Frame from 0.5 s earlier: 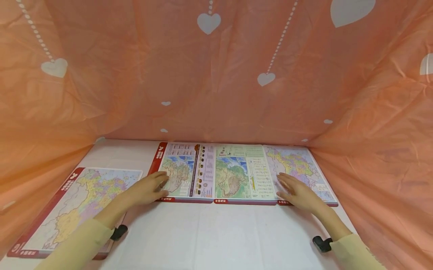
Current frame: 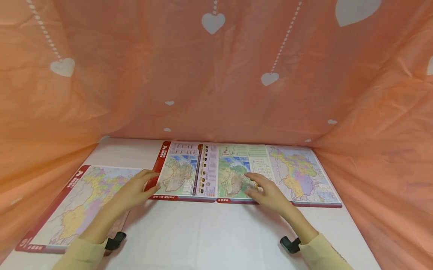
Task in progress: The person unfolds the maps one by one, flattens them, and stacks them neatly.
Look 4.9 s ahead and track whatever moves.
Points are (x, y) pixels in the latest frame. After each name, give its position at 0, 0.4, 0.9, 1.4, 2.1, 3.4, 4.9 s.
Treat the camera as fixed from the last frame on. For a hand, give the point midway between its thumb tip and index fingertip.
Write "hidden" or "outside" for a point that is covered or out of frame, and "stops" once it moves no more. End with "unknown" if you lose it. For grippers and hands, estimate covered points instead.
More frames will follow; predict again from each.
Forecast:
red-edged folding map of China: (85, 205) (85, 205) (85, 205) (85, 205) (87, 204) (86, 204) (100, 181)
left hand: (157, 181) (135, 184) (107, 190) (85, 194) (74, 196) (50, 187) (40, 171)
right hand: (243, 182) (206, 188) (163, 200) (135, 207) (123, 211) (133, 203) (162, 177)

